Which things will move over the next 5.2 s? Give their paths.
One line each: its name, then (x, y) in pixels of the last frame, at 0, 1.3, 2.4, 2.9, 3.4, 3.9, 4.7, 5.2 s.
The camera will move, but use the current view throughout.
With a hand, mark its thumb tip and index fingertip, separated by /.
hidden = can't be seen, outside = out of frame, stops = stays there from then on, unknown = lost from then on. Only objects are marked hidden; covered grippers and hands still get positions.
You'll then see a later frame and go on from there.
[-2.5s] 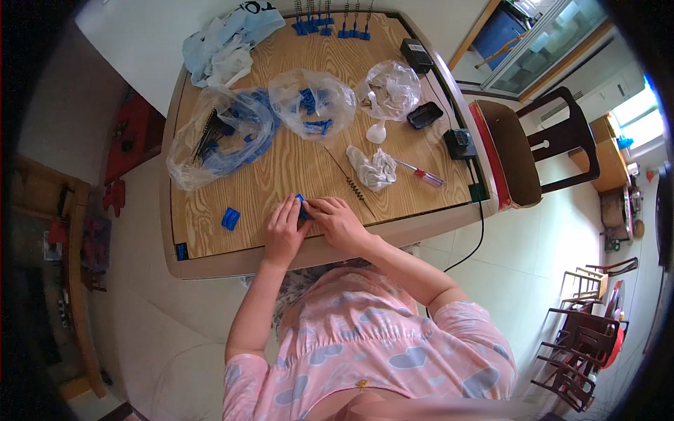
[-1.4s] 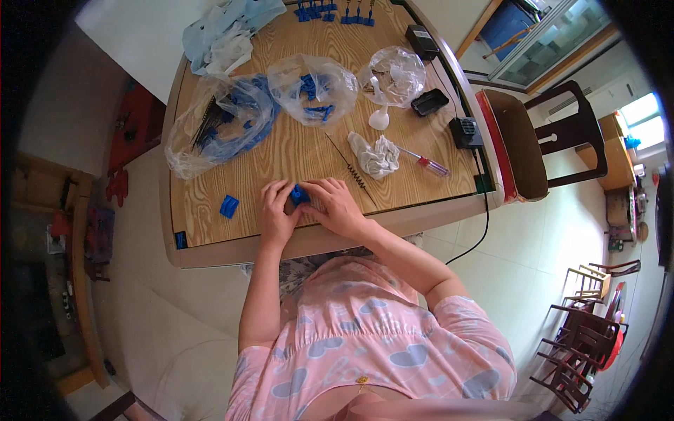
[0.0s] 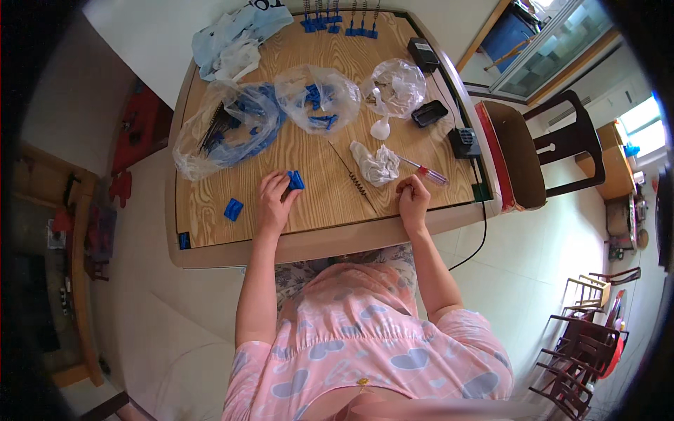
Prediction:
clear bag of small blue parts: (317, 99) (317, 106) (316, 81) (311, 103) (317, 95) (329, 103) (319, 105) (319, 105)
left hand: (299, 192)/(291, 175) (296, 109)/(296, 107) (300, 106)/(297, 105) (311, 143)/(311, 138) (326, 138)/(313, 141) (336, 112)/(334, 112) (318, 194)/(316, 188) (307, 199)/(309, 195)
right hand: (408, 185)/(401, 187) (401, 192)/(395, 191) (339, 75)/(339, 48) (335, 77)/(335, 68) (325, 98)/(319, 84) (351, 130)/(343, 114) (352, 199)/(347, 191) (327, 208)/(326, 197)

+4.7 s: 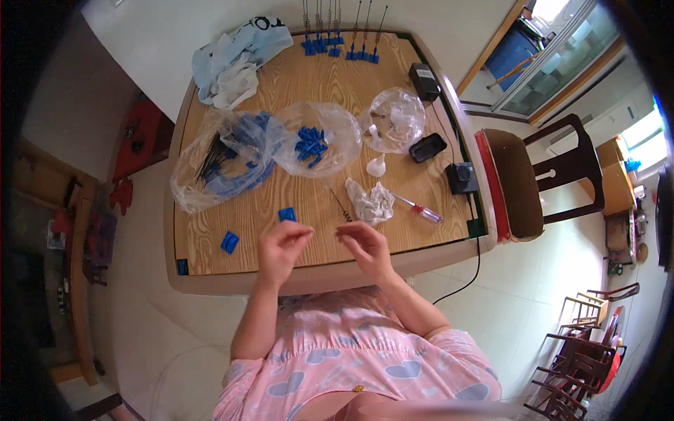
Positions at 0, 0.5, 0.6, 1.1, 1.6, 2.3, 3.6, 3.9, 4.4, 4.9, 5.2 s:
tiny blue tip cap: hidden (318, 232) (326, 232) (333, 211) hidden hidden hidden (294, 247) (303, 251) stops
left hand: (311, 234)/(309, 228) (301, 234)/(303, 229) (302, 233)/(303, 229) (319, 235)/(317, 229) (328, 216)/(324, 214) (294, 255)/(295, 251) (304, 256)/(305, 246) (292, 250)/(286, 238) (294, 252)/(291, 237) (297, 235)/(295, 230) (300, 248)/(296, 241)
right hand: (345, 238)/(340, 229) (321, 242)/(321, 232) (325, 245)/(324, 236) (351, 240)/(352, 235) (347, 244)/(347, 238) (306, 263)/(309, 251) (313, 251)/(310, 252) (315, 248)/(311, 249) (309, 252)/(306, 242) (316, 248)/(317, 244) (316, 248)/(316, 244)

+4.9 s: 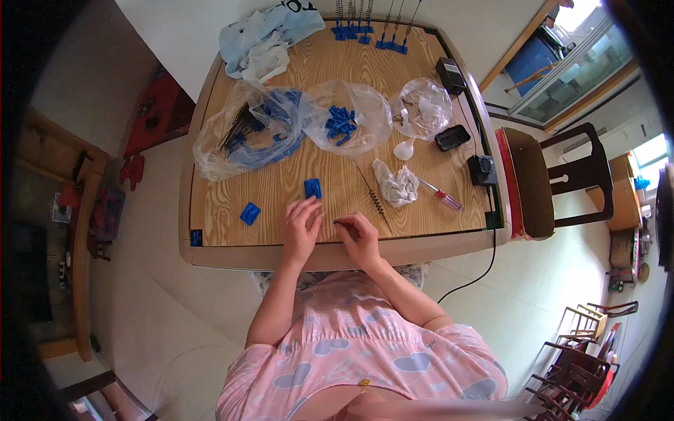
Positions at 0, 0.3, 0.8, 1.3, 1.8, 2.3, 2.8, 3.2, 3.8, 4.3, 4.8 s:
tiny blue tip cap: (326, 226) (326, 225) (327, 225) (325, 224) (323, 221) (322, 219) (324, 220) (328, 220) (337, 214) (337, 214) hidden
small white glue bottle: (404, 151) (404, 151) (404, 151) (404, 151) (404, 151) (404, 151) (404, 151) (404, 151) (404, 151) (404, 149) (352, 207)
left hand: (320, 212)/(317, 206) (320, 225)/(318, 218) (324, 228)/(322, 223) (319, 227)/(318, 218) (325, 227)/(326, 213) (322, 221)/(313, 206) (322, 221)/(315, 209) (325, 222)/(316, 216) (338, 215)/(329, 210) (340, 216)/(331, 210) (362, 239)/(361, 237)
right hand: (338, 226)/(339, 222) (337, 226)/(338, 222) (334, 227)/(336, 222) (334, 225)/(336, 221) (334, 228)/(334, 222) (340, 222)/(338, 215) (337, 224)/(335, 215) (338, 224)/(335, 214) (413, 138)/(417, 132) (406, 150)/(415, 140) (359, 215)/(360, 203)

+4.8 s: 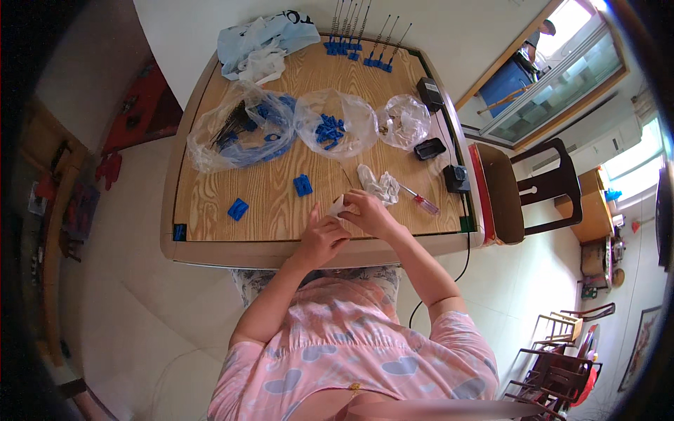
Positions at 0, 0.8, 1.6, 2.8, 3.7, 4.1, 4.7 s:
tiny blue tip cap: hidden hidden hidden hidden (324, 231) (317, 219) (328, 201)
small white glue bottle: (338, 207) (342, 210) (343, 209) (340, 210) (340, 210) (341, 202) (352, 191)
left hand: (345, 239)/(345, 236) (363, 233)/(366, 229) (361, 236)/(365, 234) (326, 252)/(317, 241) (317, 232)/(313, 226) (313, 219)/(308, 214) (321, 203)/(319, 201)
right hand: (343, 215)/(345, 205) (346, 205)/(352, 199) (408, 168)/(411, 163) (339, 257)/(333, 247) (352, 225)/(354, 210) (344, 210)/(347, 198) (368, 197)/(365, 187)

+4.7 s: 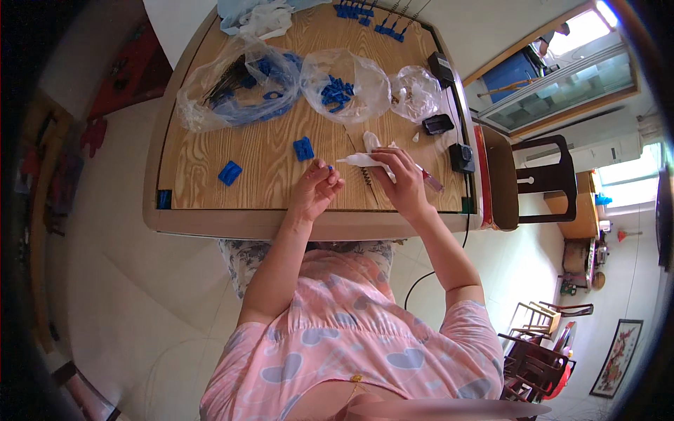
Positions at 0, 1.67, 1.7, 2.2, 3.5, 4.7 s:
tiny blue tip cap: (331, 168) (312, 167) (313, 168) (329, 167) (338, 166) (337, 166)
small white glue bottle: (361, 160) (335, 156) (335, 156) (360, 169) (361, 162) (361, 161)
left hand: (323, 170)/(321, 168) (302, 164)/(309, 167) (301, 165)/(309, 168) (320, 161)/(327, 170) (328, 161)/(335, 169) (328, 160)/(333, 171)
right hand: (377, 168)/(375, 157) (339, 168)/(344, 157) (338, 168)/(343, 156) (366, 178)/(366, 162) (375, 168)/(368, 153) (375, 168)/(368, 154)

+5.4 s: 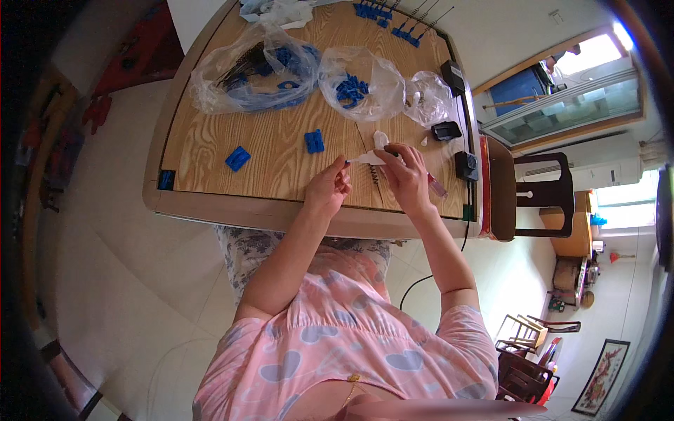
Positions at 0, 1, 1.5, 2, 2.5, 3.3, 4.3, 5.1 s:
small white glue bottle: (372, 158) (373, 157) (372, 158) (375, 156) (402, 133) stops
black coiled wire antenna: (374, 175) (374, 175) (374, 175) (374, 175) (374, 175) (372, 180) (388, 149) (381, 148)
right hand: (385, 166)/(379, 151) (385, 166)/(379, 150) (386, 166)/(379, 150) (386, 166)/(382, 149) (404, 138)/(407, 131) (380, 167)/(371, 158) (372, 159)/(371, 153) (366, 160)/(365, 154)

